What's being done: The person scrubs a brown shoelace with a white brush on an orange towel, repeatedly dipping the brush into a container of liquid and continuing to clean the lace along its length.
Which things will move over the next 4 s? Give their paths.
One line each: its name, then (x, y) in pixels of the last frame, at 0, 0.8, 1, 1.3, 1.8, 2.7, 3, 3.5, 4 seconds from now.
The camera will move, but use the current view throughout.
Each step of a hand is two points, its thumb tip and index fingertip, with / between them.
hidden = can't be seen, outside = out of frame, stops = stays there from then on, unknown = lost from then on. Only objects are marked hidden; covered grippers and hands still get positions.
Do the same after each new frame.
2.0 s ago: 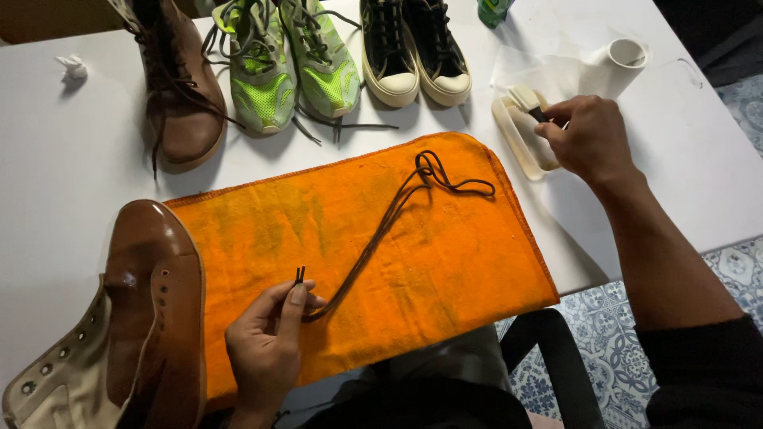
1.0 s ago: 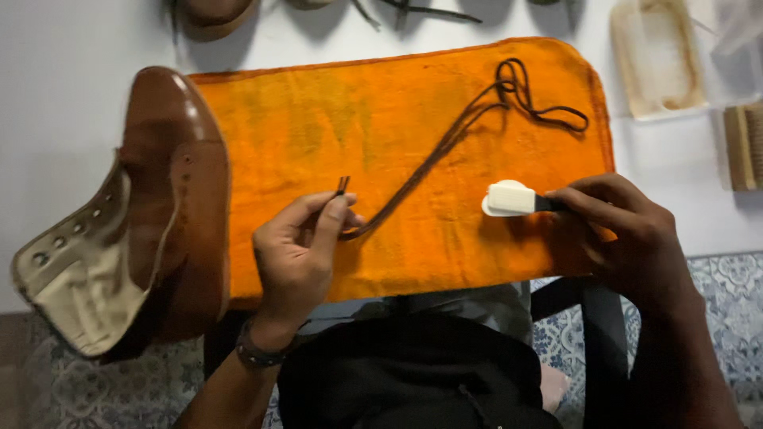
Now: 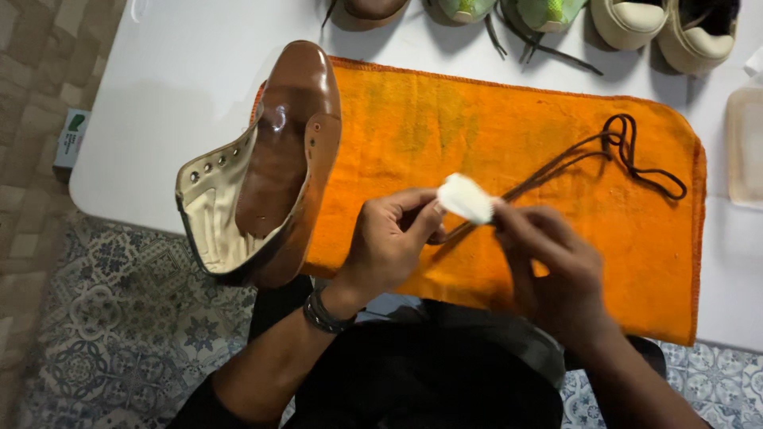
white-headed brush with black handle: (485, 211) (479, 201) (492, 203) (499, 198) (481, 202) (470, 218) (472, 220) (503, 194) (473, 215)
left hand: (441, 202)/(455, 201) (441, 201)/(456, 203) (441, 204)/(454, 199) (439, 203)/(454, 199) (442, 206)/(456, 210) (440, 210)/(452, 212) (441, 211)/(454, 214) (442, 209)/(456, 206) (440, 215)/(456, 220)
right hand: (502, 230)/(494, 203) (498, 221)/(489, 190) (504, 228)/(502, 200) (510, 221)/(509, 191) (496, 227)/(488, 198) (482, 238)/(478, 206) (488, 236)/(480, 208) (515, 215)/(511, 183) (487, 233)/(480, 205)

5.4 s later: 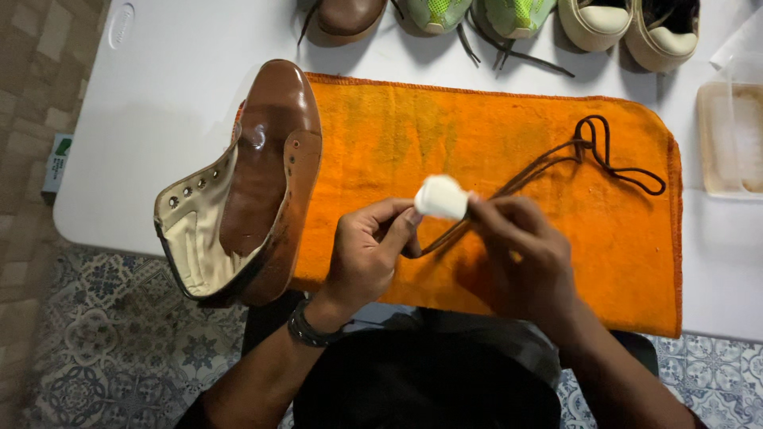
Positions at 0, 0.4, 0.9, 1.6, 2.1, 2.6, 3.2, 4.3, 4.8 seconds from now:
white-headed brush with black handle: (461, 206) (480, 193) (498, 194) (488, 249) (540, 217) (514, 225) (511, 240) (491, 243) (483, 242)
left hand: (414, 212)/(430, 212) (417, 214)/(430, 220) (426, 222)/(441, 224) (451, 270)/(458, 216) (453, 282)/(461, 218) (439, 251)/(429, 232) (437, 249)/(440, 237) (439, 256)/(445, 239) (439, 251)/(446, 242)
right hand: (480, 224)/(468, 200) (494, 213)/(487, 182) (430, 229)/(435, 207) (448, 255)/(456, 256) (455, 249)/(455, 219) (427, 269)/(423, 226) (454, 253)/(446, 245) (466, 257)/(463, 266) (467, 263)/(461, 258)

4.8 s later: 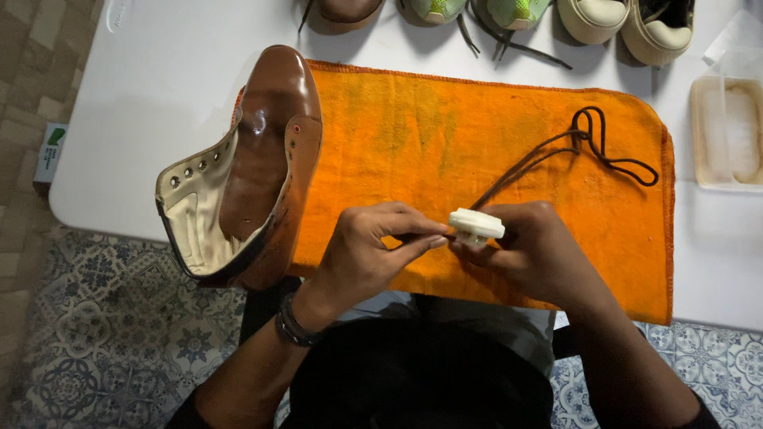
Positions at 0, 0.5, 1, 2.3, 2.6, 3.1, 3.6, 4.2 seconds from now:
white-headed brush with black handle: (483, 230) (499, 214) (591, 85) outside (751, 104) (731, 112) (743, 108) (628, 235)
brown shoelace: (532, 157) (536, 155) (527, 149) (512, 150) (515, 151) (510, 151) (517, 151) (523, 154)
left hand: (440, 237)/(448, 228) (431, 232)/(432, 232) (421, 221)/(410, 230) (415, 223)/(410, 228) (416, 222)/(409, 227) (413, 221)/(407, 229) (421, 223)/(414, 230) (426, 227)/(418, 233)
right hand: (467, 251)/(461, 246) (483, 235)/(475, 241) (574, 129)/(571, 118) outside (756, 119)/(748, 105) (732, 126)/(732, 117) (738, 126)/(750, 102) (632, 257)/(639, 229)

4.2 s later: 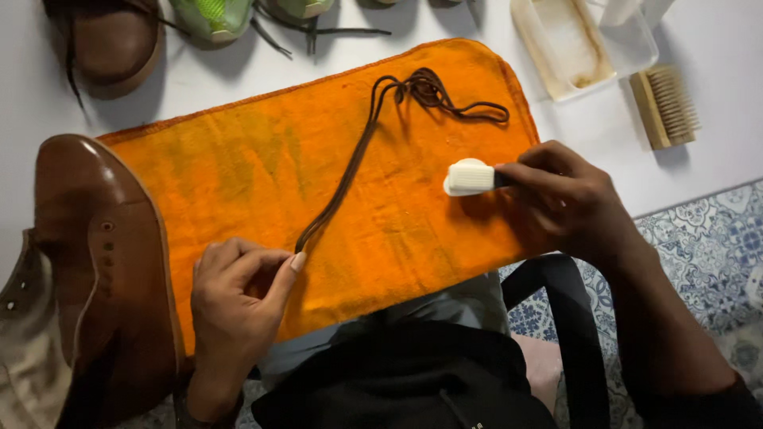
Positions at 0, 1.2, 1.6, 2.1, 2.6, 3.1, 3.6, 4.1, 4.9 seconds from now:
white-headed brush with black handle: (492, 178) (352, 209) (351, 209) (332, 239) (342, 224) (354, 198) (343, 231) (341, 229) (348, 217)
brown shoelace: (362, 141) (344, 148) (346, 143) (349, 143) (345, 143) (343, 143) (345, 143) (348, 141) (347, 137)
right hand: (504, 197)/(498, 169) (383, 229)/(350, 199) (385, 226)/(349, 198) (368, 257)/(331, 232) (374, 248)/(340, 224) (378, 216)/(353, 188) (373, 250)/(342, 225) (376, 251)/(344, 225) (385, 247)/(352, 215)

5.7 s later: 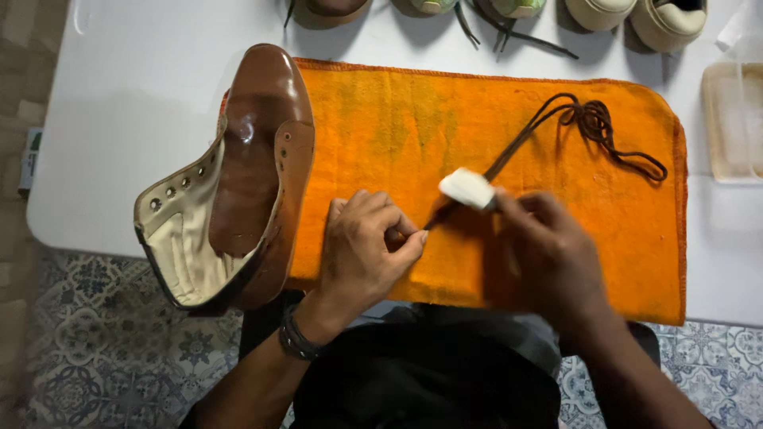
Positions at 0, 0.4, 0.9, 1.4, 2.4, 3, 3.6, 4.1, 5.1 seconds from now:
white-headed brush with black handle: (489, 199) (492, 196) (478, 207) (460, 223) (452, 232) (494, 191) (475, 208) (501, 186) (484, 198)
right hand: (510, 232)/(499, 195) (511, 229)/(499, 190) (496, 239)/(487, 204) (484, 255)/(465, 217) (477, 261)/(456, 227) (515, 218)/(503, 184) (497, 252)/(485, 209) (523, 223)/(510, 179) (499, 231)/(487, 196)

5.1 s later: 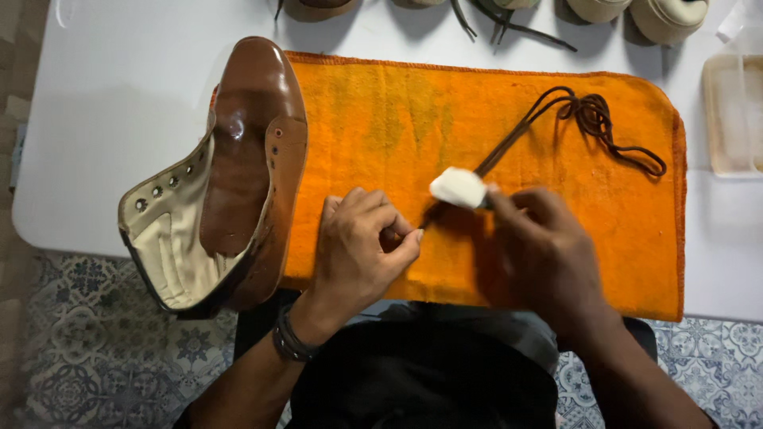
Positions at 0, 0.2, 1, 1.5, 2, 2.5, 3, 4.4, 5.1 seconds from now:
white-headed brush with black handle: (480, 195) (448, 227) (457, 217) (491, 185) (454, 219) (477, 196) (489, 191) (486, 191) (480, 197)
right hand: (496, 229)/(483, 194) (470, 259)/(454, 222) (475, 246)/(460, 212) (511, 214)/(499, 182) (473, 244)/(465, 212) (494, 236)/(483, 193) (506, 222)/(496, 186) (505, 226)/(492, 186) (501, 234)/(488, 194)

